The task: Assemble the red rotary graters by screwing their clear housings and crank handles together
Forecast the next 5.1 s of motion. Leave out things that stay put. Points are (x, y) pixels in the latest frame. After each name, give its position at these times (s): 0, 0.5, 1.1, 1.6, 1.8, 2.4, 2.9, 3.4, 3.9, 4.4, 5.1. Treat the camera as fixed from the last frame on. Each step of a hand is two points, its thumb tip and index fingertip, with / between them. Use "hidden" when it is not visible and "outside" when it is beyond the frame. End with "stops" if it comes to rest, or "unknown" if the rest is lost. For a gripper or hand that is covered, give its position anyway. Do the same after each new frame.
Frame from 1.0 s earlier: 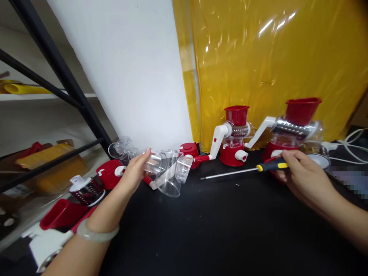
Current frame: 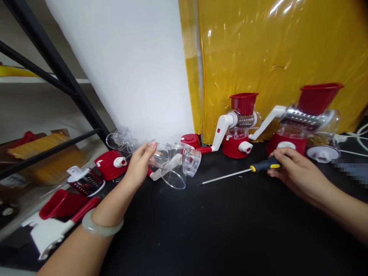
clear plastic grater housing: (175, 162) (174, 163) (172, 159) (172, 161) (169, 163) (172, 165) (175, 165) (175, 166) (177, 173) (158, 156) (175, 149)
black and yellow screwdriver: (238, 172) (226, 188) (200, 197) stops
left hand: (156, 143)/(160, 147) (155, 139)/(160, 149) (148, 137)/(159, 153) (149, 138)/(161, 154) (150, 139)/(162, 153) (153, 140)/(165, 155) (157, 142)/(168, 156) (158, 143)/(169, 156) (161, 144)/(172, 159) (160, 141)/(156, 114) (163, 123)/(167, 121)

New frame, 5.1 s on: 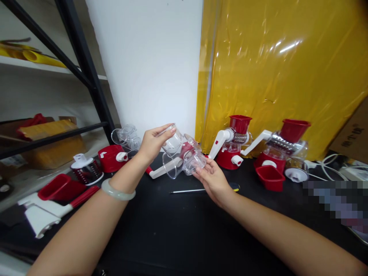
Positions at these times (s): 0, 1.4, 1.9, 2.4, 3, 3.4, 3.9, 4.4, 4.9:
clear plastic grater housing: (182, 152) (180, 154) (176, 149) (175, 145) (181, 146) (183, 147) (182, 147) (186, 156) (208, 139)
left hand: (177, 129)/(178, 127) (163, 143)/(170, 120) (156, 141)/(162, 117) (153, 136)/(158, 116) (161, 132)/(163, 122) (162, 132)/(165, 123) (163, 129)/(165, 124) (173, 129)/(175, 140) (193, 178)/(185, 136)
right hand: (195, 169)/(201, 160) (208, 156)/(185, 171) (204, 158)/(199, 161) (203, 160)/(201, 156) (208, 154)/(207, 151) (206, 155)/(210, 152) (206, 157)/(212, 145) (193, 177)/(199, 146) (220, 148)/(210, 148)

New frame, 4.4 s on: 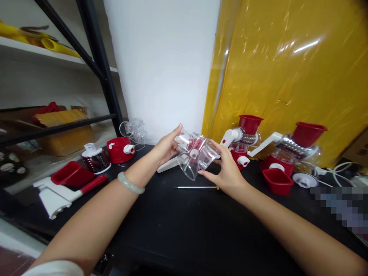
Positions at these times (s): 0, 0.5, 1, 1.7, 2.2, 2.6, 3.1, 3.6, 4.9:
clear plastic grater housing: (194, 152) (218, 136) (184, 122) (187, 134) (180, 78) (191, 88) (187, 91) (189, 89) (220, 85)
black and yellow screwdriver: (211, 188) (211, 188) (211, 188) (216, 178) (216, 152) (212, 164) (219, 161) (219, 159) (210, 162)
left hand: (183, 124)/(183, 135) (201, 174)/(193, 132) (190, 142)/(176, 128) (187, 145)/(177, 136) (169, 72)/(180, 82) (176, 79)/(192, 92) (169, 84)/(193, 91) (179, 80)/(193, 93) (209, 98)/(202, 92)
right hand: (200, 173)/(208, 142) (230, 147)/(219, 146) (207, 155)/(206, 155) (227, 184)/(226, 182) (222, 169)/(219, 161) (218, 181)/(214, 172) (223, 177)/(221, 170) (224, 174)/(222, 168) (213, 180)/(208, 180)

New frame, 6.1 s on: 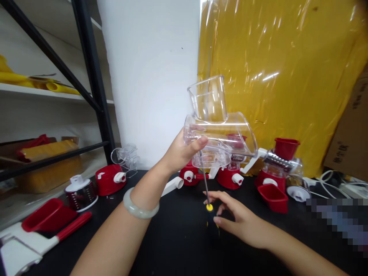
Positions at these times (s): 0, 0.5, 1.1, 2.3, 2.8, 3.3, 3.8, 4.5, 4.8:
clear plastic grater housing: (217, 129) (220, 128) (220, 127) (221, 128) (182, 121) (236, 159) (235, 171) (228, 160) (188, 129)
black and yellow screwdriver: (207, 194) (208, 198) (208, 200) (208, 204) (218, 188) (266, 156) (248, 162) (249, 170) (224, 182)
left hand: (207, 138)/(205, 131) (209, 139)/(211, 132) (209, 139)/(211, 132) (209, 131)/(210, 136) (189, 123)/(178, 123) (241, 158)/(229, 146) (226, 153)/(234, 160) (227, 148)/(221, 152) (191, 126)/(178, 119)
right hand: (214, 220)/(204, 198) (209, 221)/(206, 214) (205, 232)/(206, 209) (205, 239)/(202, 215) (213, 205)/(211, 211) (238, 181)/(248, 155) (247, 182)/(232, 178) (242, 169)/(236, 174) (223, 193)/(218, 203)

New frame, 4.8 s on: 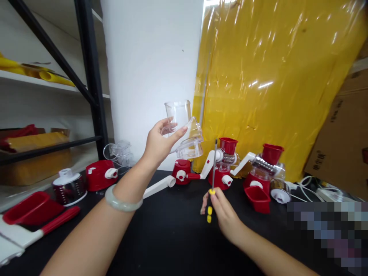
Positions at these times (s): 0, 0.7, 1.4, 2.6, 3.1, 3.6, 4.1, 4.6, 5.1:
clear plastic grater housing: (183, 130) (179, 124) (184, 129) (189, 130) stops
black and yellow screwdriver: (213, 182) (201, 194) (202, 194) (202, 195) (201, 195) (201, 196) stops
left hand: (186, 127)/(174, 119) (183, 121)/(169, 111) (191, 127)/(173, 113) (197, 131)/(179, 114) stops
right hand: (212, 192)/(206, 202) (202, 206)/(197, 217) (202, 205)/(197, 217) (202, 205)/(193, 213) (201, 210)/(192, 199) (199, 211)/(193, 206) (195, 220)/(199, 210) (194, 225)/(192, 200) (198, 216)/(191, 208)

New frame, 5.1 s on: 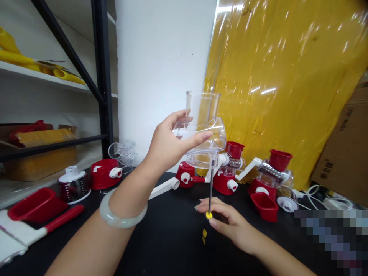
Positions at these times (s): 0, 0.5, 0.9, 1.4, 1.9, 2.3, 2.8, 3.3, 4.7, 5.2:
clear plastic grater housing: (201, 132) (202, 132) (203, 133) (203, 132) (204, 131) (185, 117) (191, 136) (205, 143) (183, 128) (186, 123)
black and yellow screwdriver: (210, 202) (212, 205) (212, 206) (213, 207) (212, 208) (209, 209) (231, 184) (281, 165) (206, 194) (203, 198)
left hand: (211, 135)/(193, 113) (211, 136)/(191, 114) (211, 136)/(192, 114) (211, 135)/(192, 113) (211, 136)/(193, 112) (191, 116)/(173, 98) (197, 137)/(185, 123) (214, 147)/(198, 127) (190, 126)/(175, 114) (190, 122)/(177, 110)
right hand: (207, 221)/(198, 212) (206, 230)/(210, 222) (206, 232)/(211, 220) (206, 242)/(204, 215) (200, 235)/(203, 214) (199, 234)/(200, 228) (224, 192)/(220, 202) (244, 174)/(261, 153) (200, 203)/(199, 213) (197, 205)/(195, 217)

